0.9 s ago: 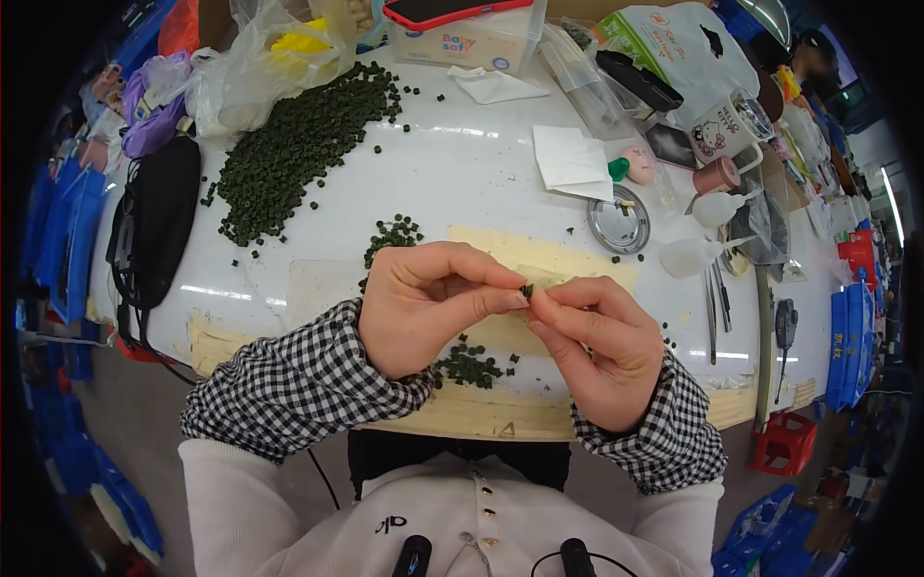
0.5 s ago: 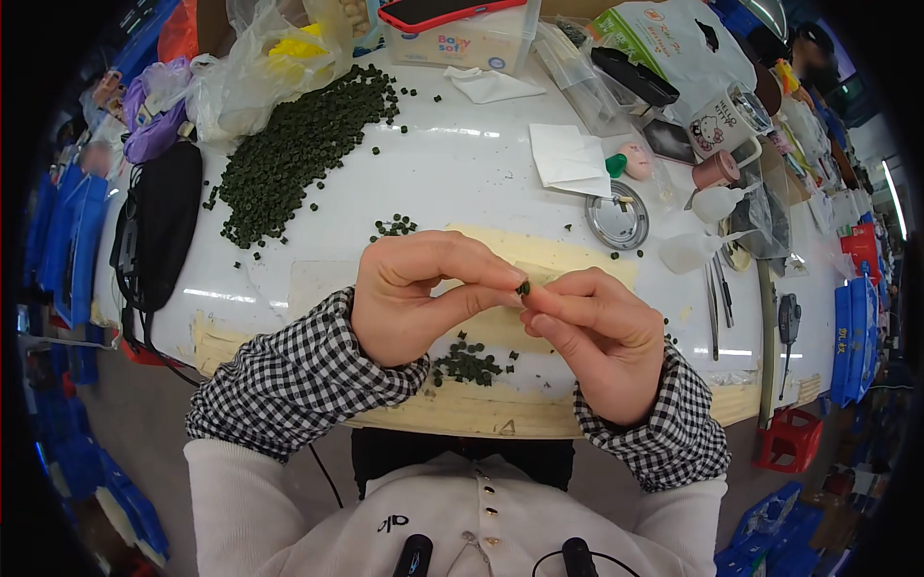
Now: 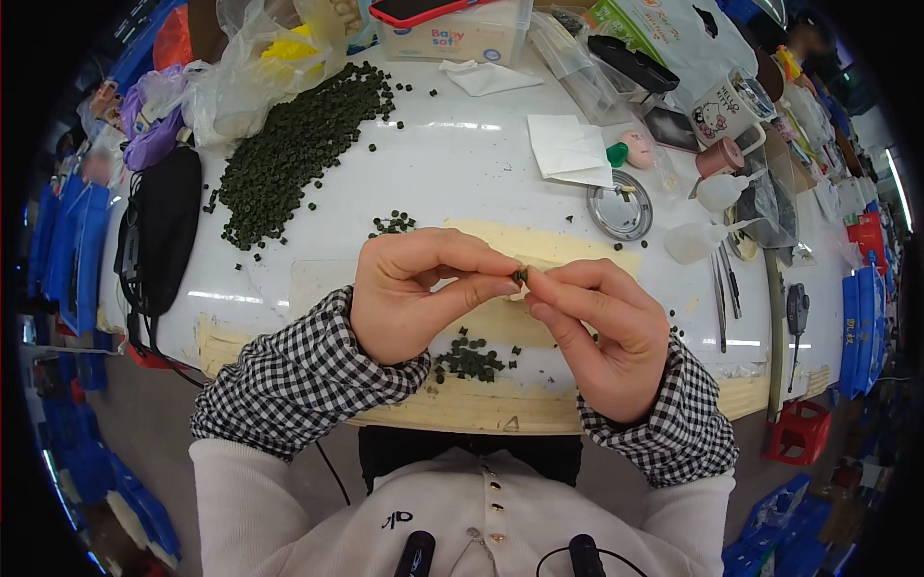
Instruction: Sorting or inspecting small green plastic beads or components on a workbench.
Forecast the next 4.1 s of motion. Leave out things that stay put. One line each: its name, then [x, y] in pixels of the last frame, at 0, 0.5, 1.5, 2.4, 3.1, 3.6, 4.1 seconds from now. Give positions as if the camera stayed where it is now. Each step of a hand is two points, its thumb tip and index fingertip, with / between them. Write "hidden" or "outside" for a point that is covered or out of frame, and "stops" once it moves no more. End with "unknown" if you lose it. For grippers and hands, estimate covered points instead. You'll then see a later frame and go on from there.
right hand: [544, 315]/[526, 277] [543, 315]/[521, 278] [544, 315]/[526, 275] [546, 313]/[523, 274] [549, 311]/[526, 275] [550, 312]/[527, 276] [585, 270]/[589, 249]

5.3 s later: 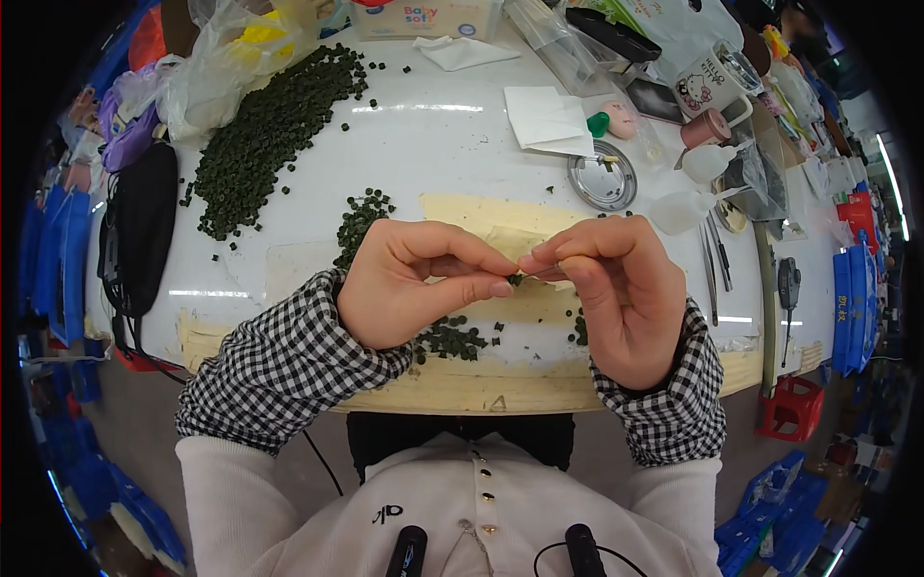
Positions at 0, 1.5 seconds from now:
small dark green plastic component: [515, 278] [501, 250]
left hand: [486, 291]/[503, 273] [477, 267]/[493, 246]
right hand: [566, 258]/[565, 249] [539, 292]/[505, 254]

